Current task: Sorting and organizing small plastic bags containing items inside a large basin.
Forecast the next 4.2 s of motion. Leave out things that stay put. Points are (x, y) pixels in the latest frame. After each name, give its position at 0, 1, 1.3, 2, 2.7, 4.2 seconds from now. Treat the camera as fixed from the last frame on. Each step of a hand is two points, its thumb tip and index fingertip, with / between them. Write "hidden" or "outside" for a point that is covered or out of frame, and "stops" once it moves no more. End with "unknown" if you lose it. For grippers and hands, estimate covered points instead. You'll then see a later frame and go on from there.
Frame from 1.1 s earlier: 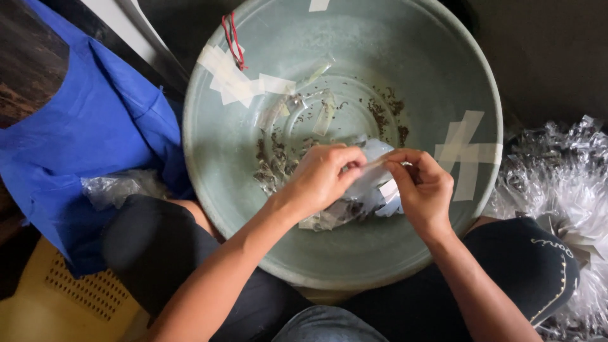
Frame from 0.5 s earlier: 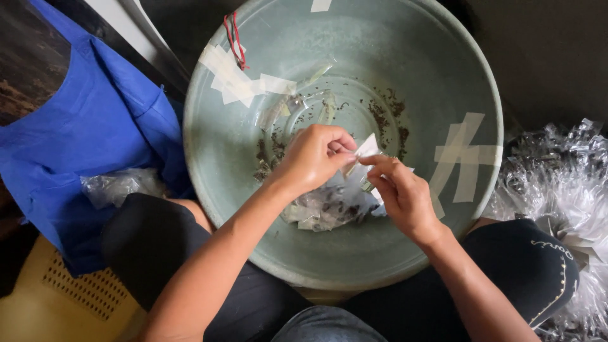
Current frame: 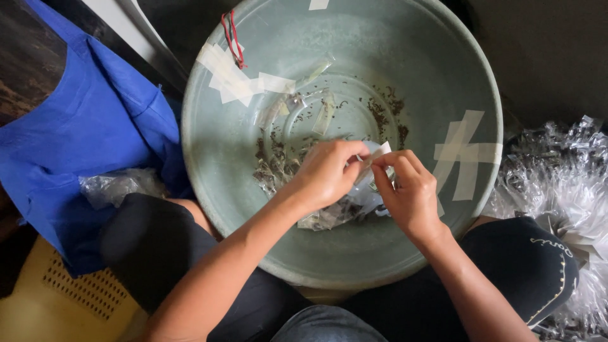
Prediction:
bundle of small clear plastic bags with labels: (362, 190) (373, 196) (377, 182) (375, 196) (378, 194) (365, 189)
small clear plastic bag: hidden hidden hidden hidden (316, 192) (337, 166)
left hand: (361, 166)/(370, 164) (379, 165)/(384, 159) (359, 192)/(375, 161) (325, 183)/(350, 169) (314, 197)/(304, 195) (321, 148)/(330, 144)
right hand: (376, 163)/(378, 164) (378, 174)/(383, 165) (399, 173)/(397, 172) (417, 194)/(413, 189) (425, 180)/(419, 179) (389, 169)/(388, 165)

